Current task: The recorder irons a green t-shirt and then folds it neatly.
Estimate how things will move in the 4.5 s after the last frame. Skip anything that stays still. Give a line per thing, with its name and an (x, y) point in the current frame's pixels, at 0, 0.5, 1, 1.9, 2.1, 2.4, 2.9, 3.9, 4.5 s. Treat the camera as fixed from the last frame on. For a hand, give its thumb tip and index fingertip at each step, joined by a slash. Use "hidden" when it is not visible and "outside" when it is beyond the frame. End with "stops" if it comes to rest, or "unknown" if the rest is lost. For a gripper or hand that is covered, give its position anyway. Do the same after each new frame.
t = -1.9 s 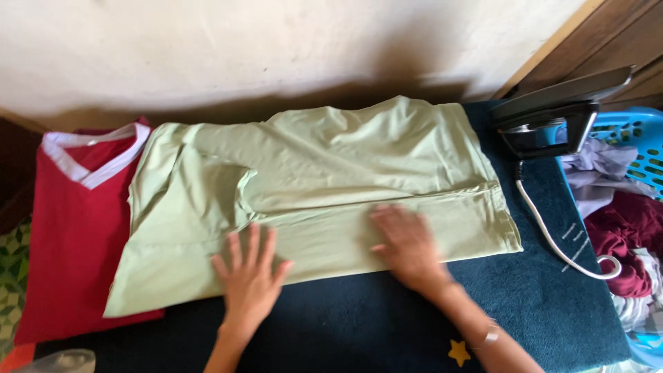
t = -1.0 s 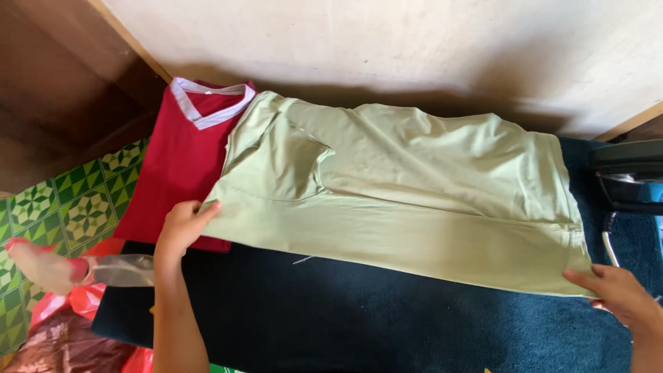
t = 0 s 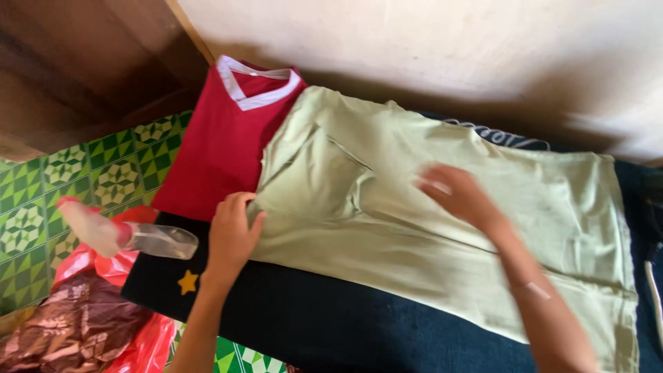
light green t-shirt: (435, 212) (425, 205) (437, 210) (445, 216) (449, 217) (446, 218) (446, 218) (439, 215) (431, 213)
left hand: (263, 213)/(251, 199) (262, 212)/(253, 196) (252, 228)/(259, 221) (249, 247)/(241, 232) (259, 251)/(245, 231) (266, 252)/(260, 233) (245, 241)/(253, 228) (245, 250)/(235, 239) (336, 220)/(330, 199)
right hand: (422, 187)/(424, 180) (330, 149)/(332, 138) (394, 260)/(379, 252) (393, 285)/(386, 277) (411, 255)/(408, 248) (398, 223)/(407, 207) (397, 233)/(408, 225) (549, 285)/(561, 276) (609, 293)/(625, 286)

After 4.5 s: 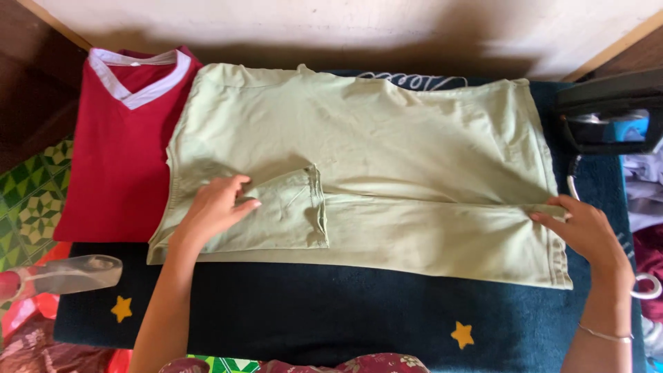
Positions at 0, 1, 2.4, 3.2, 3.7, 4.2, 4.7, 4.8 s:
black clothes iron: (613, 116) (613, 116) (613, 116) (613, 116) (613, 116) (631, 93) (657, 86) outside
left hand: (258, 204)/(248, 182) (161, 242)/(159, 236) (199, 98)/(195, 86) (296, 133)/(298, 105) (288, 135)/(288, 104) (342, 126)/(345, 104) (360, 111)/(362, 85) (355, 89)/(359, 66)
right hand: (534, 215)/(548, 205) (336, 262)/(327, 252) (502, 103)/(506, 98) (396, 160)/(388, 130) (512, 150)/(522, 125) (629, 107)/(630, 115) (652, 111)/(654, 120) (642, 132)/outside

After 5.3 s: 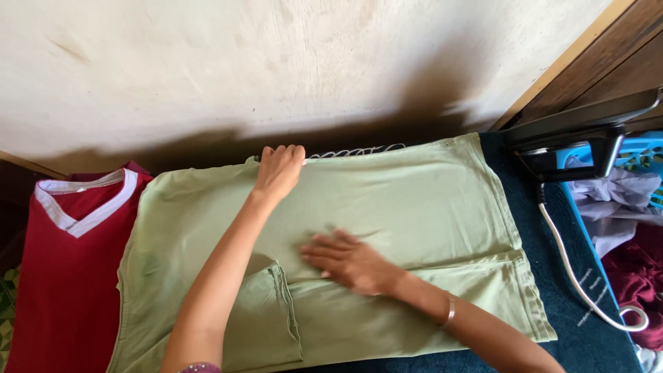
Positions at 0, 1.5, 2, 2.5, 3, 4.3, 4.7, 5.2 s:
light green t-shirt: (326, 259) (357, 243) (374, 244) (365, 238) (350, 255) (353, 289) (350, 291) (361, 289)
left hand: (297, 161)/(297, 161) (194, 170)/(172, 175) (201, 157)/(192, 152) (208, 137)/(200, 137) (144, 208)/(136, 221) outside/(167, 341) outside/(172, 350) outside
right hand: (326, 272)/(306, 250) (466, 154)/(461, 136) (479, 149)/(489, 140) (475, 150)/(480, 140) (519, 195)/(522, 192) (526, 269)/(523, 260) (481, 260)/(475, 249) (257, 332)/(257, 309)

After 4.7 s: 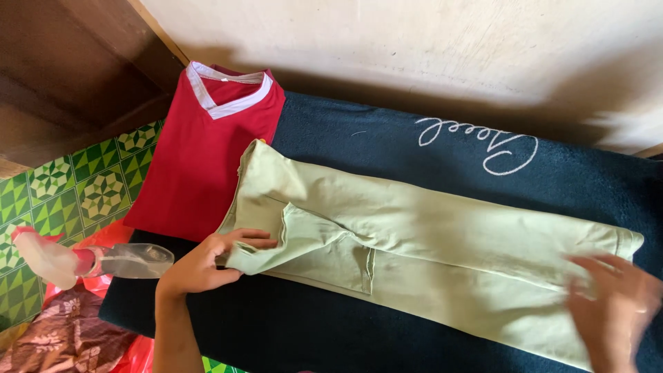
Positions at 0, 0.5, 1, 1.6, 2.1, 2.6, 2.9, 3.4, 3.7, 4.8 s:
light green t-shirt: (425, 254) (436, 257) (433, 261) (432, 252) (431, 252) (418, 256) (417, 252) (439, 233) (485, 230) (469, 231)
left hand: (235, 274)/(266, 238) (246, 272)/(257, 265) (251, 251)/(266, 252) (278, 192)/(276, 180) (259, 180)/(260, 173) (267, 168)/(259, 155) (262, 161)/(254, 156) (274, 125)/(270, 116) (338, 98)/(331, 87) (277, 180)/(275, 172)
right hand: (567, 279)/(567, 265) (331, 255)/(335, 236) (328, 302)/(326, 263) (370, 232)/(357, 219) (373, 213)/(377, 204) (446, 219)/(438, 206) (591, 230)/(606, 208) outside outside outside/(613, 344)

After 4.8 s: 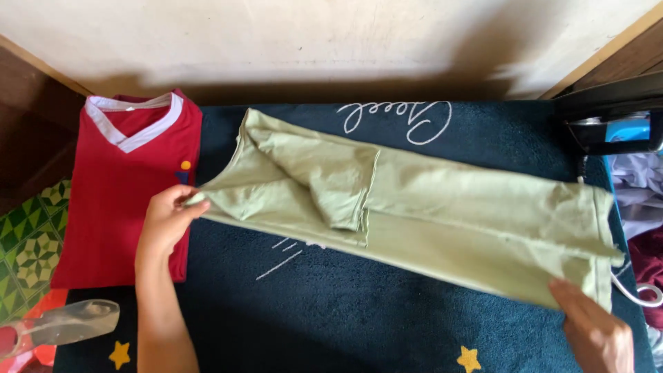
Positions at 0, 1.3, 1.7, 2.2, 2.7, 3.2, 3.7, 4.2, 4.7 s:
light green t-shirt: (409, 212) (401, 226) (414, 201) (419, 209) (420, 207) (410, 204) stops
left hand: (211, 206)/(208, 197) (299, 215)/(300, 183) (314, 105)/(328, 92) (322, 210)/(312, 192) (322, 198)/(321, 180) (222, 235)/(242, 199) (213, 214)/(206, 208) (206, 220)/(199, 219) (259, 230)/(258, 211)
right hand: (575, 309)/(553, 284) (566, 266)/(579, 261) (619, 181)/(624, 171) (545, 277)/(553, 263) unknown

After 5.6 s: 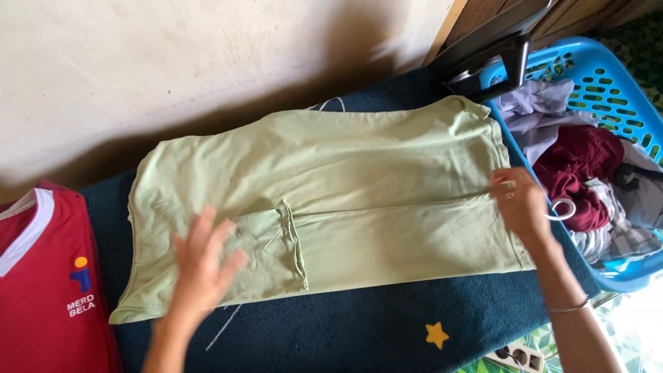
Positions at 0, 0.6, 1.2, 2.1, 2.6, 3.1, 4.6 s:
light green t-shirt: (326, 207) (337, 214) (344, 206) (344, 233) (353, 238) (356, 228) (309, 223)
left hand: (249, 258)/(229, 217) (202, 144)/(179, 159) (156, 177)/(150, 166) (216, 155)/(212, 151) (204, 309)/(206, 284) (157, 179)/(156, 191) (113, 247)/(119, 235)
right hand: (489, 183)/(489, 174) (498, 123)/(507, 127) (550, 152)/(562, 143) (515, 191)/(513, 189) (515, 223)/(516, 218) (531, 211)/(531, 212) (193, 182)/(192, 179)

